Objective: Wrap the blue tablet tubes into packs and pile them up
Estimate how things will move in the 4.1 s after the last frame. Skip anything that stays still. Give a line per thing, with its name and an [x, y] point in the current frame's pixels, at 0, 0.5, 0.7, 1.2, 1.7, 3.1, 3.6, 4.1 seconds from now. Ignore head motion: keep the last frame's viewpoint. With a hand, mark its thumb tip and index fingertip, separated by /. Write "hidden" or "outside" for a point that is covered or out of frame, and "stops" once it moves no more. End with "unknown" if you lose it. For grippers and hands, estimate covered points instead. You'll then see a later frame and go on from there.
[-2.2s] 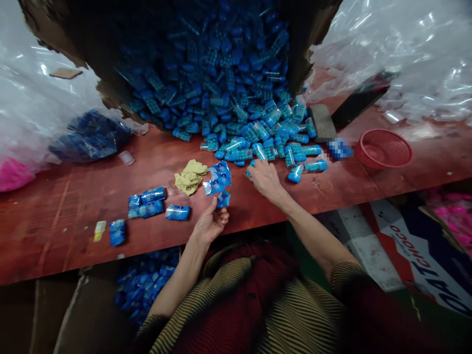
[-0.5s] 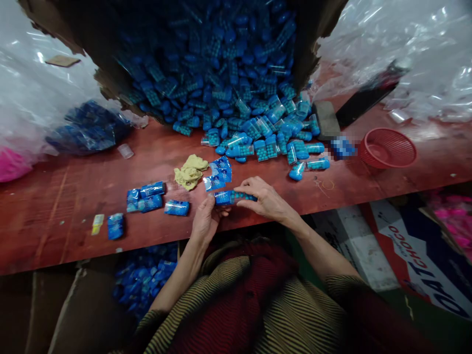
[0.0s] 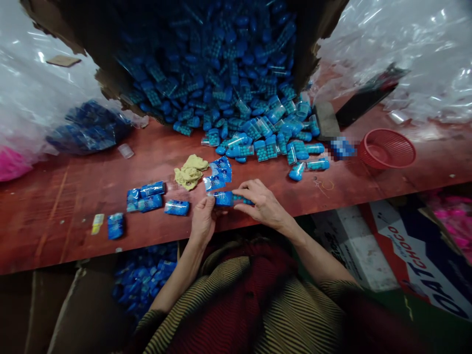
blue tablet tube: [240, 199] [231, 198] [230, 201] [228, 195] [229, 193] [231, 201] [232, 202] [229, 200]
blue printed wrapper sleeve: [223, 199] [216, 195] [215, 189] [219, 190] [222, 190] [227, 198] stops
left hand: [216, 196]/[218, 199] [223, 194]/[223, 192] [222, 194]/[223, 191] [230, 195]/[231, 191] [232, 193]/[235, 193] [231, 195]/[235, 189] [233, 199]/[235, 191] [231, 197]/[236, 193]
right hand: [234, 206]/[230, 194] [231, 202]/[223, 196] [238, 202]/[231, 189] [235, 199]/[228, 185] [233, 199]/[232, 186] [233, 215]/[226, 175] [236, 214]/[227, 177] [233, 212]/[227, 183]

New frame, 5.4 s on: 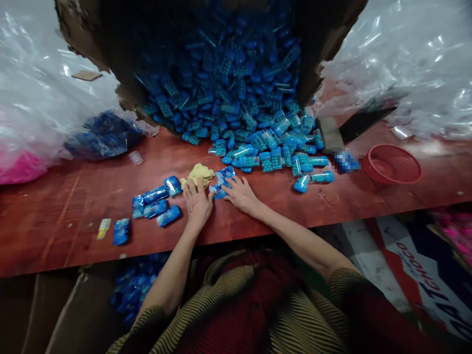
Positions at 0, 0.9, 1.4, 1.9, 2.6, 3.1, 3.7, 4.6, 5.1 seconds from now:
blue tablet tube: [302, 183] [302, 183] [302, 183] [302, 183] [271, 184] [255, 198] [251, 199] [248, 199] [247, 202]
blue printed wrapper sleeve: [220, 191] [230, 197] [232, 197] [237, 201] [228, 201] stops
left hand: [212, 191]/[199, 178] [232, 197]/[230, 195] [233, 191]/[230, 194] [235, 195]/[231, 198] [224, 201]/[226, 207] [224, 199]/[228, 206] [224, 198]/[227, 204] [222, 194]/[227, 202] [224, 193]/[226, 196]
right hand: [225, 195]/[222, 187] [234, 196]/[232, 198] [237, 193]/[238, 202] [258, 189]/[256, 198] [271, 189]/[270, 184] [259, 198]/[257, 194] [255, 201]/[251, 194] [251, 204]/[250, 197] [253, 206]/[249, 199]

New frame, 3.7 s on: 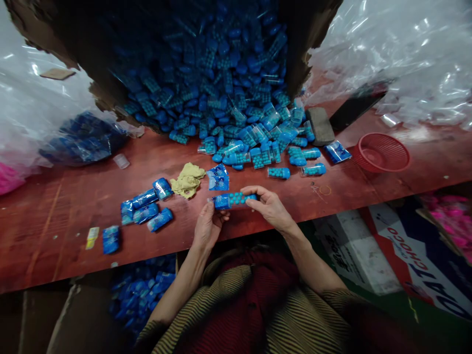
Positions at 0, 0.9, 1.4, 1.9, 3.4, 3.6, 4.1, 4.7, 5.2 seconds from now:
blue tablet tube: [243, 199] [239, 198] [239, 201] [228, 204] [227, 204] [180, 202] [173, 201] [168, 198] [165, 199]
blue printed wrapper sleeve: [221, 202] [219, 199] [221, 201] [217, 199] [224, 202] [180, 202] [173, 201] [168, 198] [165, 199]
left hand: [214, 199]/[219, 205] [213, 195]/[218, 203] [214, 194]/[217, 197] [223, 198]/[222, 198] [228, 201]/[235, 197] [162, 206]/[183, 195] [212, 201]/[213, 201] [174, 199]/[170, 199] [216, 189]/[214, 194]
right hand: [246, 200]/[242, 193] [243, 203]/[241, 197] [244, 205]/[240, 198] [235, 212]/[226, 203] [235, 219]/[226, 189] [230, 209]/[223, 193] [224, 181]/[223, 181] [224, 184]/[222, 182] [221, 189]/[220, 181]

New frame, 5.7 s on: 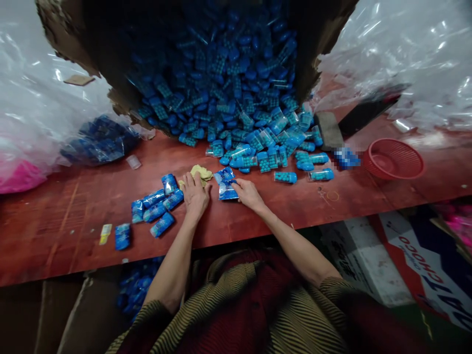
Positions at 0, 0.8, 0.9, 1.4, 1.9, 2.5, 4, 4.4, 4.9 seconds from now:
blue tablet tube: [285, 178] [285, 178] [285, 178] [285, 178] [285, 178] [285, 178] [255, 194] stops
left hand: [209, 183]/[198, 172] [229, 190]/[218, 177] [232, 189]/[219, 175] [233, 185]/[228, 185] [237, 188]/[232, 186] [236, 193]/[233, 193] [224, 187]/[225, 194] [224, 191]/[225, 198] [221, 193]/[223, 198]
right hand: [232, 183]/[234, 191] [242, 177]/[240, 179] [246, 174]/[245, 183] [238, 183]/[239, 192] [237, 185]/[236, 190] [239, 187]/[243, 199] [260, 197]/[256, 188] [258, 198]/[255, 188] [258, 200]/[253, 190]

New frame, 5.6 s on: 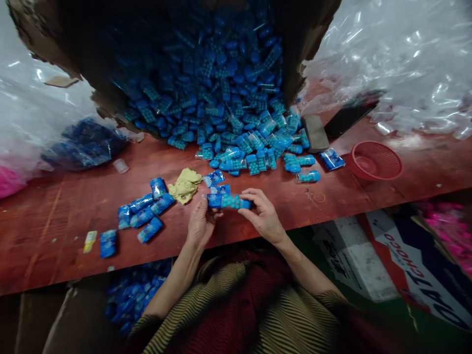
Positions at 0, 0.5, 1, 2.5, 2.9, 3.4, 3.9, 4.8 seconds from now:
right hand: [240, 208]/[238, 198] [239, 210]/[235, 200] [241, 208]/[239, 199] [242, 208]/[238, 199] [245, 207]/[247, 198] [238, 214]/[239, 204] [239, 213]/[240, 203] [231, 218]/[230, 209]

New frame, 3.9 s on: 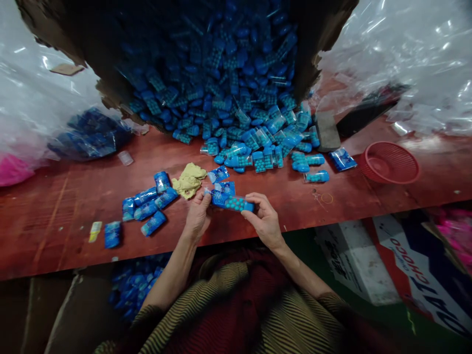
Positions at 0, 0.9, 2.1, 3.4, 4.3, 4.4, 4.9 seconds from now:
blue tablet tube: [239, 204] [233, 206] [231, 211] [124, 181] stops
blue printed wrapper sleeve: [219, 199] [221, 200] [226, 207] [124, 181] stops
left hand: [212, 194]/[211, 194] [221, 194]/[222, 195] [234, 207]/[237, 203] [218, 197]/[211, 195] [226, 196]/[223, 198] [224, 195]/[222, 197] [220, 189]/[220, 191]
right hand: [243, 211]/[245, 202] [235, 216]/[234, 207] [234, 221]/[229, 197] [227, 190]/[226, 192] [226, 193]/[228, 198] [225, 192]/[228, 198] [224, 187]/[225, 193]

